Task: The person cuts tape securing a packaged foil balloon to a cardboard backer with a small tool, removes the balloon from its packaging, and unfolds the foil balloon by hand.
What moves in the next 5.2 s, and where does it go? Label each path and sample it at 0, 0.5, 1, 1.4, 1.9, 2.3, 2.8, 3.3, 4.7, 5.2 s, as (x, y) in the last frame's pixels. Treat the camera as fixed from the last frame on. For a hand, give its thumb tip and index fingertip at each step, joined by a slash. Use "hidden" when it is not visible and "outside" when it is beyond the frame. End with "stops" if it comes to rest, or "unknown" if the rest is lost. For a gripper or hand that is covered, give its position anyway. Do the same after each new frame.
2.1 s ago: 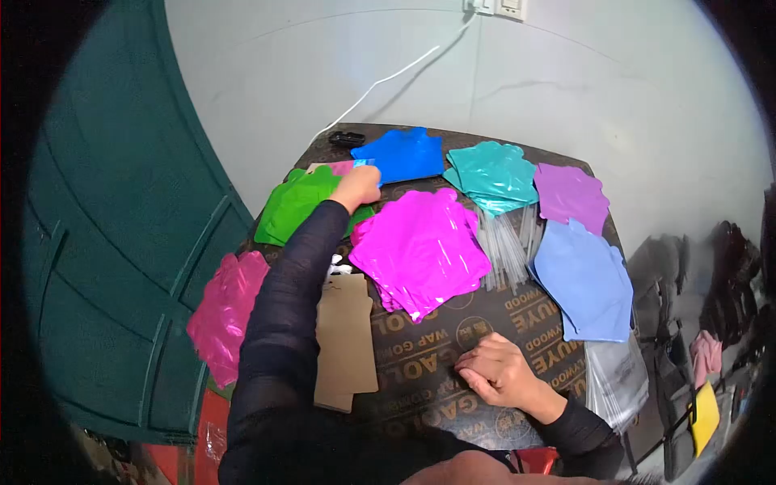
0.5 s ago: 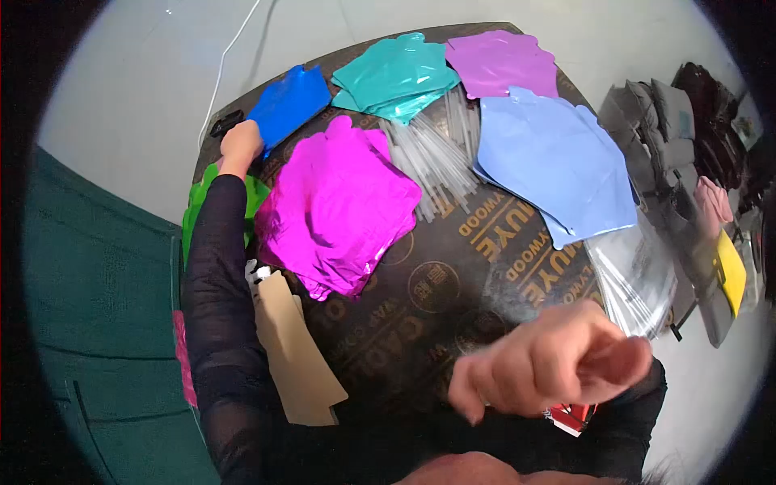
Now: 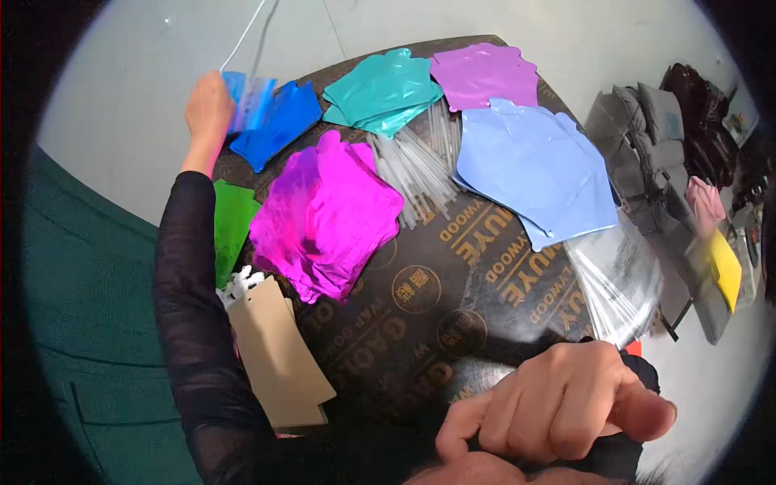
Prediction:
clear plastic packaging sleeve: (249, 102) (429, 315) (482, 366) (483, 365) (479, 367) (479, 367) (490, 361) (502, 376) (490, 365) (484, 360)
cardboard backer with blue barcode strip: (242, 102) (428, 306) (479, 356) (480, 354) (476, 355) (476, 355) (482, 348) (488, 367) (474, 360) (469, 354)
folded pink foil balloon: hidden (428, 327) (487, 373) (484, 369) (481, 371) (481, 371) (495, 362) (507, 372) (504, 370) (493, 366)
left hand: (218, 94)/(217, 90) (405, 322)/(399, 327) (527, 421)/(524, 424) (516, 427)/(512, 429) (461, 433)/(454, 431) (461, 438)/(452, 427) (494, 401)/(496, 366) (506, 404)/(498, 381) (424, 362)/(438, 377) (421, 332)/(416, 341)

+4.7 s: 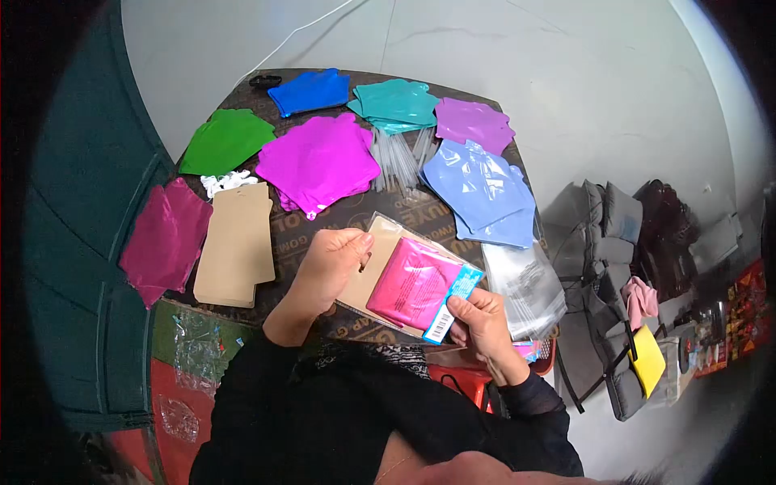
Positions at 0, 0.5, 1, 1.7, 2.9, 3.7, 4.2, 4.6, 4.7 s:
clear plastic packaging sleeve: (405, 279) (401, 280) (410, 286) (413, 287) (420, 289) (411, 287) stops
cardboard backer with blue barcode strip: (394, 274) (391, 275) (400, 280) (405, 281) (410, 283) (401, 280) stops
left hand: (366, 238)/(369, 258) (368, 228)/(361, 238) (374, 224)/(362, 232) (384, 225)/(378, 233) (375, 212)/(378, 225) (383, 215)/(385, 225) (380, 216)/(381, 226) (379, 220)/(379, 231) (382, 222)/(381, 232)
right hand: (451, 302)/(451, 311) (441, 305)/(438, 314) (451, 312)/(445, 320) (459, 311)/(456, 327) (465, 318)/(459, 333) (452, 313)/(445, 319) (451, 312)/(441, 320) stops

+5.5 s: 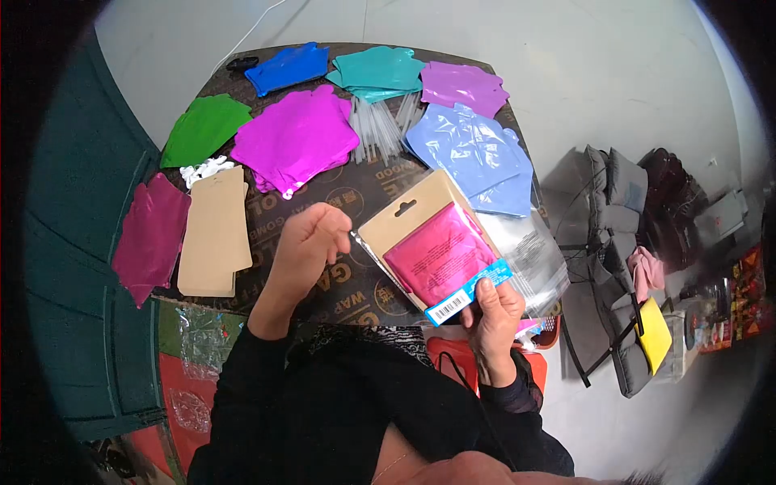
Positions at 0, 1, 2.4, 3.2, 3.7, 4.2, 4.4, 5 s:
clear plastic packaging sleeve: (432, 247) (426, 244) (405, 242) (388, 262) (337, 214) (332, 234) stops
cardboard backer with blue barcode strip: (428, 240) (421, 237) (402, 239) (383, 258) (423, 255) (411, 234) (409, 245) (418, 262)
folded pink foil balloon: (439, 255) (428, 249) (407, 250) (394, 271) (437, 266) (416, 245) (414, 252) (403, 270)
left hand: (342, 222)/(346, 233) (342, 221)/(340, 232) (353, 211)/(367, 212) (359, 192)/(366, 199) (275, 153)/(275, 155) (444, 340)/(454, 287) (429, 312)/(432, 268) (376, 306)/(402, 283)
right hand: (484, 280)/(474, 293) (474, 275)/(466, 290) (438, 289)/(436, 288) (430, 295)/(424, 293) (467, 290)/(463, 290) (450, 268)/(443, 273) (442, 277)/(434, 282) (423, 307)/(423, 274)

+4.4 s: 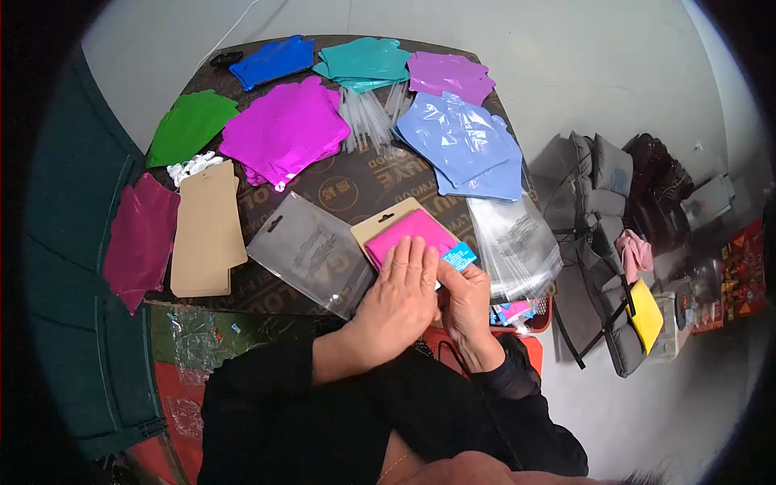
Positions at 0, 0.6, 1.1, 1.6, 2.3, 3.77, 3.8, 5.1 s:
cardboard backer with blue barcode strip: (404, 233) (413, 249) (409, 245) (389, 261) (389, 261) (389, 261) (389, 261) (437, 264)
folded pink foil balloon: (412, 238) (402, 256) (394, 246) (391, 253) (400, 259) (399, 258) (400, 258) (434, 277)
left hand: (430, 298)/(432, 252) (377, 294)/(401, 270) (423, 329)/(418, 271) (416, 327)/(421, 275) (410, 315)/(421, 275) (407, 304)/(417, 269) (408, 304)/(417, 269) (426, 319)/(426, 276)
right hand: (442, 262)/(434, 267) (425, 293)/(423, 259) (407, 305)/(405, 260) (415, 252)/(404, 240) (393, 242)/(385, 238) (378, 241)/(366, 230) (379, 238)/(368, 227) (448, 297)/(439, 308)

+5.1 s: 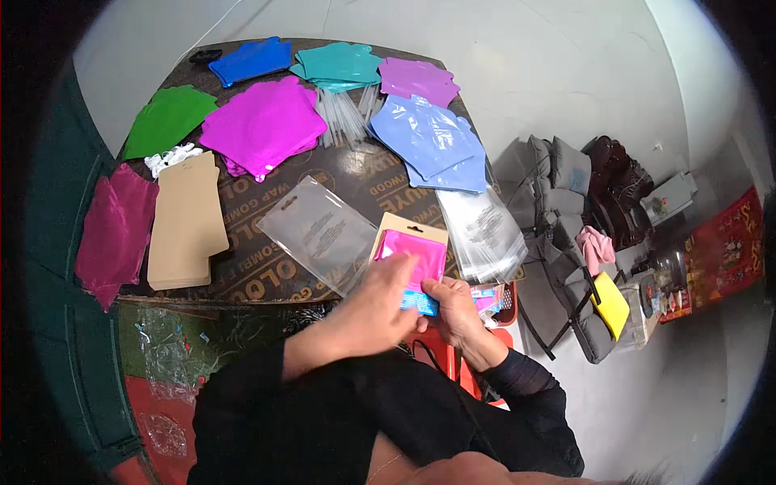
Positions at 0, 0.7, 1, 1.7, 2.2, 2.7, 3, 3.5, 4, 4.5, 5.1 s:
cardboard backer with blue barcode strip: (410, 252) (395, 153) (399, 125) (380, 130) (369, 142) (359, 148) (356, 152) (352, 152) (352, 157) (353, 155) (360, 150)
folded pink foil balloon: (412, 258) (395, 160) (399, 130) (381, 137) (372, 149) (361, 155) (357, 161) (354, 160) (357, 167) (358, 164) (363, 163)
left hand: (409, 297)/(406, 255) (366, 192)/(370, 176) (364, 155)/(365, 139) (346, 145)/(337, 130) (337, 151)/(335, 144) (326, 157)/(325, 165) (323, 162)/(321, 174) (320, 162)/(316, 171) (322, 166)/(313, 178) (326, 165)/(318, 181) (329, 153)/(325, 140)
right hand: (426, 278)/(417, 290) (413, 190)/(402, 194) (409, 151)/(401, 146) (385, 160)/(382, 149) (377, 166)/(373, 157) (379, 164)/(369, 160) (379, 166)/(368, 164) (378, 167)/(367, 163) (383, 164)/(370, 161) (384, 163)/(371, 161) (388, 162)/(377, 153)

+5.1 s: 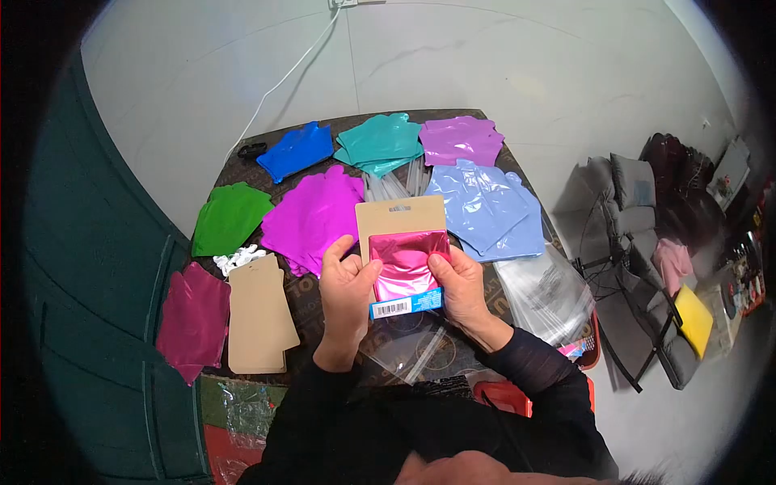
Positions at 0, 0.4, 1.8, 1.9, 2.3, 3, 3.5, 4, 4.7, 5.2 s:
cardboard backer with blue barcode strip: (403, 251) (407, 249) (380, 287) (375, 291) (378, 258) stops
folded pink foil balloon: (407, 264) (411, 259) (416, 279) (418, 265) (407, 264) (420, 285) (422, 288) (418, 295) (405, 301) (404, 300)
small white ribbon coil: hidden hidden hidden hidden hidden (418, 270) (420, 281) (449, 236) hidden hidden
left hand: (373, 261)/(367, 248) (367, 261)/(379, 251) (376, 314)/(376, 298) (366, 312)/(365, 297) (368, 284)/(354, 263) (412, 289)/(411, 270) (417, 299)/(417, 281) (410, 310)/(411, 289) (400, 308)/(384, 281) (402, 302)/(376, 267)
right hand: (431, 259)/(420, 250) (435, 256)/(425, 245) (430, 269)/(425, 266) (432, 259)/(427, 255) (424, 259)/(418, 251) (425, 276)/(418, 265) (446, 268)/(438, 253) (442, 265)/(439, 253) (420, 294)/(403, 270) (417, 297)/(403, 284)

